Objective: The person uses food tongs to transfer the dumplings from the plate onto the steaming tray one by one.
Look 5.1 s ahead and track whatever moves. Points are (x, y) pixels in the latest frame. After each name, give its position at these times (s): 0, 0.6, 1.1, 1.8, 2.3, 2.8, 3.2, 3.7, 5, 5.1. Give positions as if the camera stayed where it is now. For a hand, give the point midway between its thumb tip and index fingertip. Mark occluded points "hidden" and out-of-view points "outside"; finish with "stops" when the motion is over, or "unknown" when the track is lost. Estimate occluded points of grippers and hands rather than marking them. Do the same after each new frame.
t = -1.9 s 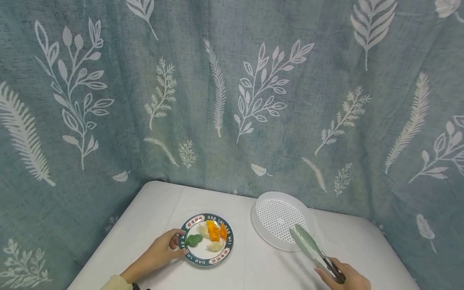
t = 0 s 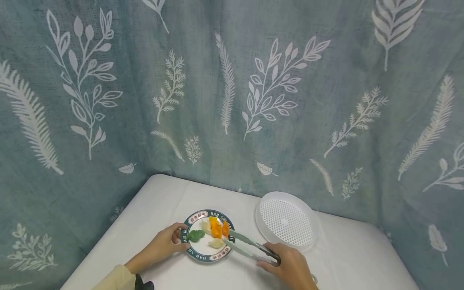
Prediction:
green-tipped metal food tongs: (254, 249) (244, 250) (242, 249) (241, 249) (250, 247) (258, 244) (269, 241) (282, 238) (306, 224) (307, 224)
pale white dumpling: (216, 243) (216, 243) (216, 243) (217, 244) (226, 240) (235, 233) (245, 228) (260, 223) (289, 208) (289, 208)
right hand: (265, 251) (256, 253) (254, 249) (251, 250) (260, 248) (270, 245) (279, 243) (292, 240) (314, 227) (315, 226)

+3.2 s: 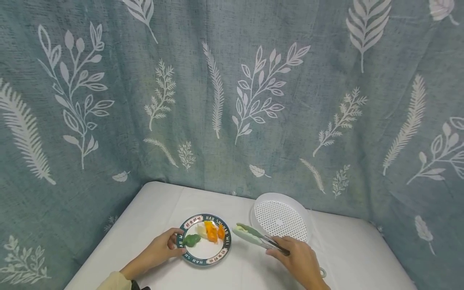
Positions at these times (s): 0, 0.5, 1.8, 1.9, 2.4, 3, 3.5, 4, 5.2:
green-tipped metal food tongs: (263, 240) (276, 237) (299, 222) (300, 222) (301, 221) (300, 220) (299, 219) (285, 226) (244, 247)
pale white dumpling: (240, 229) (254, 223) (282, 207) stops
right hand: (273, 241) (285, 237) (307, 224) (308, 224) (306, 222) (306, 223) (306, 223) (294, 230) (258, 251)

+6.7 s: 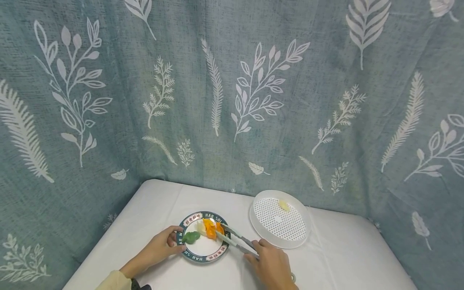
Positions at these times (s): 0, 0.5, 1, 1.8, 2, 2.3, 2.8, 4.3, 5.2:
green-tipped metal food tongs: (242, 244) (243, 243) (252, 238) (274, 229) (279, 228) (288, 226) (298, 223) (299, 223) (286, 222)
orange dumpling: (220, 229) (220, 228) (229, 222) (251, 209) (257, 207) (267, 205) (278, 204) (281, 208) (281, 208)
right hand: (253, 247) (255, 247) (263, 242) (285, 233) (291, 231) (298, 229) (306, 227) (307, 229) (296, 227)

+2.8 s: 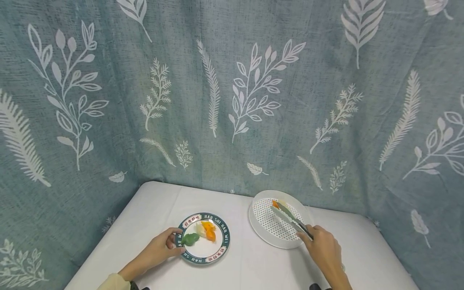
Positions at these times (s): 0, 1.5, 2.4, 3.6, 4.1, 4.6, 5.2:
green-tipped metal food tongs: (297, 223) (298, 223) (285, 222) (247, 243) (236, 248) stops
right hand: (304, 227) (306, 229) (294, 227) (260, 247) (249, 253) (245, 252) (246, 248)

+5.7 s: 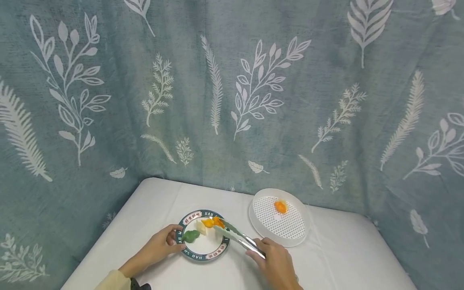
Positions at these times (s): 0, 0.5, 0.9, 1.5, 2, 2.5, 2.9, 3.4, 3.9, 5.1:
green-tipped metal food tongs: (243, 239) (252, 235) (266, 231) (293, 228) (308, 229) (309, 227) (308, 227) (309, 227) (299, 224) (253, 233)
orange dumpling: (218, 222) (228, 217) (243, 211) (272, 207) (291, 211) (293, 211) (292, 212) stops
right hand: (253, 243) (264, 240) (277, 235) (302, 233) (316, 236) (318, 239) (315, 239) (316, 238) (305, 229) (264, 236)

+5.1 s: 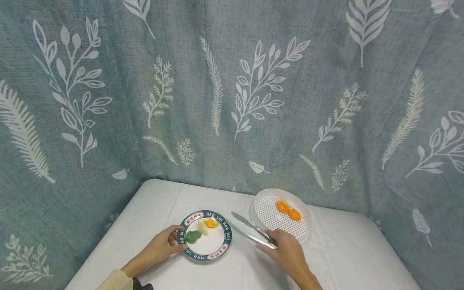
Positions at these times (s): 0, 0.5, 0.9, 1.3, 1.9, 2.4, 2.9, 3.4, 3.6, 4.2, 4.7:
green-tipped metal food tongs: (254, 233) (244, 233) (239, 234) (234, 233) (236, 233) (244, 230) (260, 225) (278, 222) (286, 223) (291, 221) (290, 221)
yellow dumpling: (210, 223) (210, 223) (210, 223) (210, 223) (212, 222) (221, 216) (236, 209) (256, 204) (263, 204) (272, 206) (273, 208)
right hand: (265, 236) (257, 238) (251, 237) (246, 236) (247, 235) (256, 232) (270, 227) (287, 224) (293, 225) (299, 225) (299, 226)

